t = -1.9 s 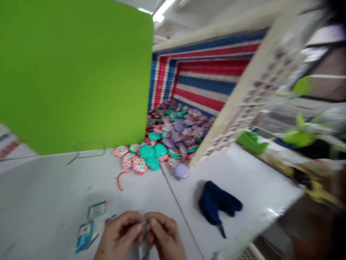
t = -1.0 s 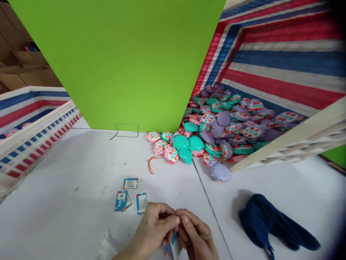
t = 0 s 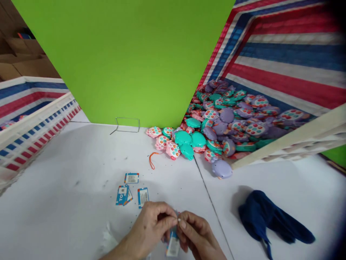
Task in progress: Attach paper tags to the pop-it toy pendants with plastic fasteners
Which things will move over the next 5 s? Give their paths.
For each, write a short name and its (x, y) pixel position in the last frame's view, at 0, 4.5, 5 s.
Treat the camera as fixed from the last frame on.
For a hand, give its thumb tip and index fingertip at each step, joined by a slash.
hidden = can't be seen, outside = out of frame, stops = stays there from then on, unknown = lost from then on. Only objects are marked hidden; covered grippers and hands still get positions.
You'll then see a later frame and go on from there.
left hand: (175, 219)/(177, 227) (143, 214)/(147, 200) (142, 203)/(152, 190)

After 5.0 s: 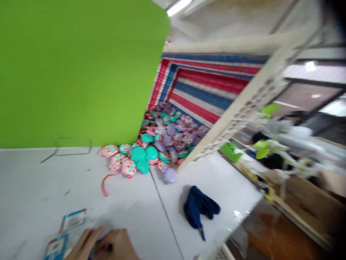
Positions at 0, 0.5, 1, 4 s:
blue and white paper tag: (95, 241) (101, 235) (86, 252) (129, 234)
pink pop-it toy pendant: (129, 168) (129, 168) (129, 168) (123, 212)
left hand: (91, 252)/(106, 227) (96, 247)/(93, 258) outside (123, 203)/(122, 210)
right hand: (99, 250)/(92, 256) (115, 242)/(110, 247) (91, 256)/outside (130, 221)/(129, 234)

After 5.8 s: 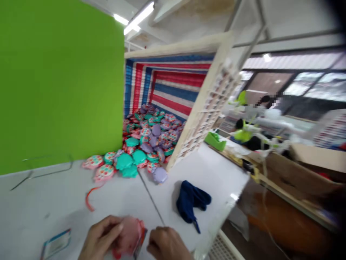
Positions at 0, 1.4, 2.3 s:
pink pop-it toy pendant: (128, 237) (119, 233) (117, 238)
thin white plastic fastener: hidden (131, 238) (128, 248)
left hand: (125, 224)/(123, 232) (133, 238)/(134, 244) (125, 250)/(129, 258)
right hand: (152, 246)/(148, 250) (134, 237)/(135, 235) (128, 248)/(130, 243)

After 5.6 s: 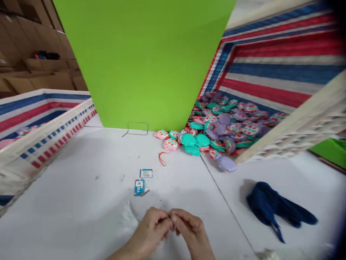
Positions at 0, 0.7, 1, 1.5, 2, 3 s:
blue and white paper tag: (139, 188) (139, 188) (141, 189) (148, 187) (158, 193) (172, 202)
thin white plastic fastener: (170, 218) (173, 212) (174, 210) hidden hidden hidden
left hand: (174, 216)/(173, 235) (138, 196)/(143, 179) (138, 196)/(146, 178) (146, 195)/(147, 194) (155, 201)/(156, 209) (166, 208)/(169, 213)

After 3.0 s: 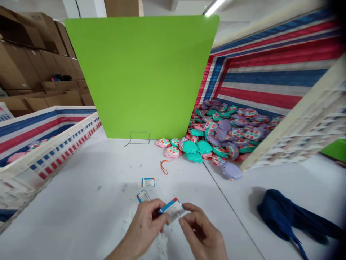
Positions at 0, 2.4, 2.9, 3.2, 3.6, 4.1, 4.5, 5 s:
blue and white paper tag: (173, 210) hidden hidden hidden (199, 176) (188, 180) (185, 182) (188, 186)
pink pop-it toy pendant: (172, 152) (172, 152) (172, 152) (173, 151) (180, 160) (183, 169) (181, 172) (181, 174)
left hand: (167, 216)/(170, 222) (179, 164)/(180, 169) (176, 159)/(173, 159) (176, 157)/(176, 159) (181, 160)/(181, 165) (185, 172)/(186, 177) (182, 175)/(183, 179) (183, 178)/(183, 183)

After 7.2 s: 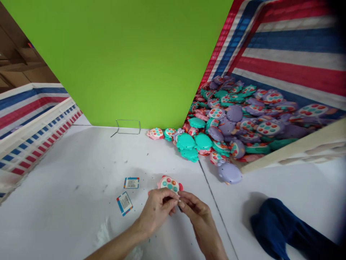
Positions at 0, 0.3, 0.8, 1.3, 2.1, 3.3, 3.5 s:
pink pop-it toy pendant: (170, 186) (169, 186) (161, 194) hidden hidden hidden hidden
left hand: (176, 201)/(181, 205) (176, 206)/(181, 215) (159, 203)/(160, 207) outside outside outside outside
right hand: (180, 202)/(178, 195) (180, 210)/(178, 200) unknown

